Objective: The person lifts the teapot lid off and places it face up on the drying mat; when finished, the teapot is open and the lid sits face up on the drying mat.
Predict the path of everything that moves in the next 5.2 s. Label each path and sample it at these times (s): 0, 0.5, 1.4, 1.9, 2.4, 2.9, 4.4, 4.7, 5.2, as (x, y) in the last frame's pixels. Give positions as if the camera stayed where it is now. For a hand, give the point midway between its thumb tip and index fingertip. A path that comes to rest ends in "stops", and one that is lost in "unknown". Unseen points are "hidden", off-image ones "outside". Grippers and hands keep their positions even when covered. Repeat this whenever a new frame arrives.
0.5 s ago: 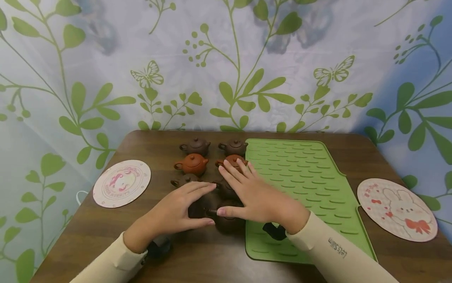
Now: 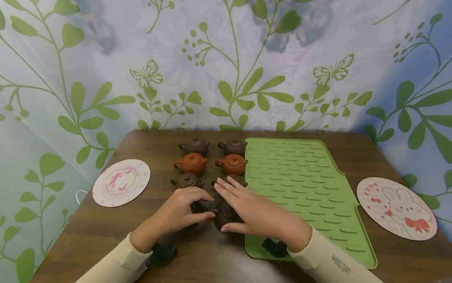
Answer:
dark brown teapot lid: (227, 211) (227, 211) (228, 209) (227, 210) (227, 210) (229, 207) (278, 160) (287, 159) (297, 159)
right hand: (221, 208) (225, 210) (229, 210) (229, 211) (229, 211) (231, 207) (277, 159) (287, 156) (296, 156)

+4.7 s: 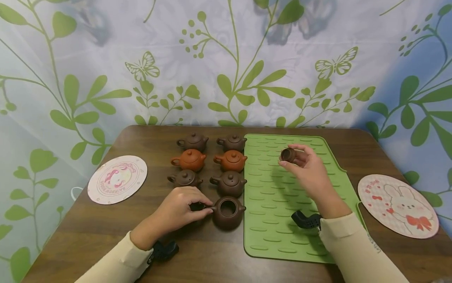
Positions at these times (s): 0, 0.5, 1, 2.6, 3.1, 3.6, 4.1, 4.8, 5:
dark brown teapot lid: (288, 156) (298, 156) (299, 164) (296, 168) stops
right hand: (288, 153) (297, 153) (299, 162) (301, 166) (304, 164) (306, 163) (305, 160) (290, 160) (274, 161)

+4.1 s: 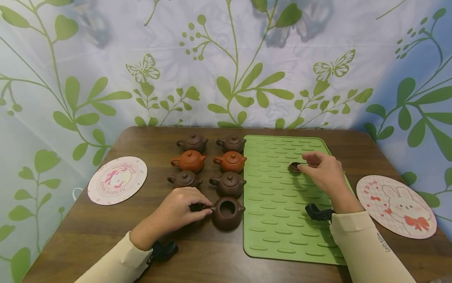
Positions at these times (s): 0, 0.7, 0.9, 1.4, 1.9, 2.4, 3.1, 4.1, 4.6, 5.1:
dark brown teapot lid: (230, 179) (230, 179) (230, 179) (230, 179) (230, 179) (230, 179) (230, 179) (231, 177) (238, 167) (248, 161)
left hand: (215, 210) (214, 208) (213, 200) (214, 182) (213, 181) (219, 180) stops
right hand: (304, 160) (288, 161) (273, 162) (238, 171) (229, 179) (229, 180) (230, 179) (231, 176) (238, 168) (248, 158)

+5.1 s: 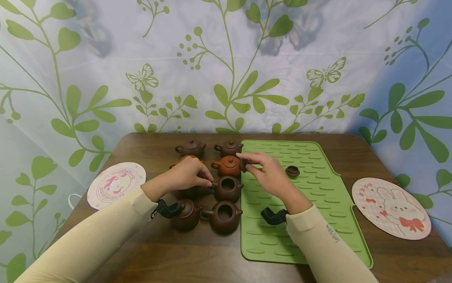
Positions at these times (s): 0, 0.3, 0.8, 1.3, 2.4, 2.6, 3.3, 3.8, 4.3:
dark brown teapot lid: (244, 164) (254, 164) (280, 162) (299, 164) (293, 184) (293, 185) (294, 187) stops
right hand: (244, 162) (255, 158) (278, 160) (297, 163) (292, 187) (292, 187) (296, 184) (298, 182) (297, 177)

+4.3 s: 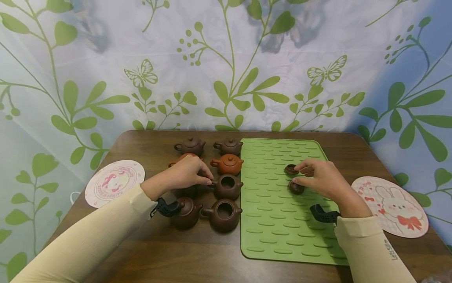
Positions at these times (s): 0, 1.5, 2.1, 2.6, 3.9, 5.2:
orange-red teapot lid: (230, 160) (230, 160) (230, 160) (230, 159) (229, 159) (258, 153)
left hand: (215, 183) (218, 159) (220, 159) (220, 161) stops
right hand: (297, 176) (261, 168) (236, 160) (231, 158) (231, 158) (260, 149)

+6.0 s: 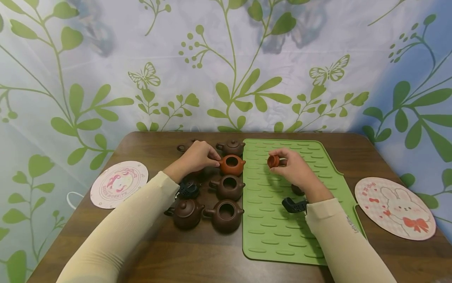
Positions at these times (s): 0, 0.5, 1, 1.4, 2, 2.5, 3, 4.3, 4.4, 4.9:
orange-red teapot lid: (273, 161) (274, 165) (273, 170) (273, 171) (273, 172) (273, 172) (271, 173) (271, 173) (271, 173) hidden
left hand: (223, 164) (223, 164) (223, 164) (223, 164) (223, 164) (223, 164) (223, 164) (226, 144) stops
right hand: (273, 161) (274, 166) (274, 170) (274, 171) (277, 170) (277, 168) (277, 167) (245, 147) (243, 146) (234, 141)

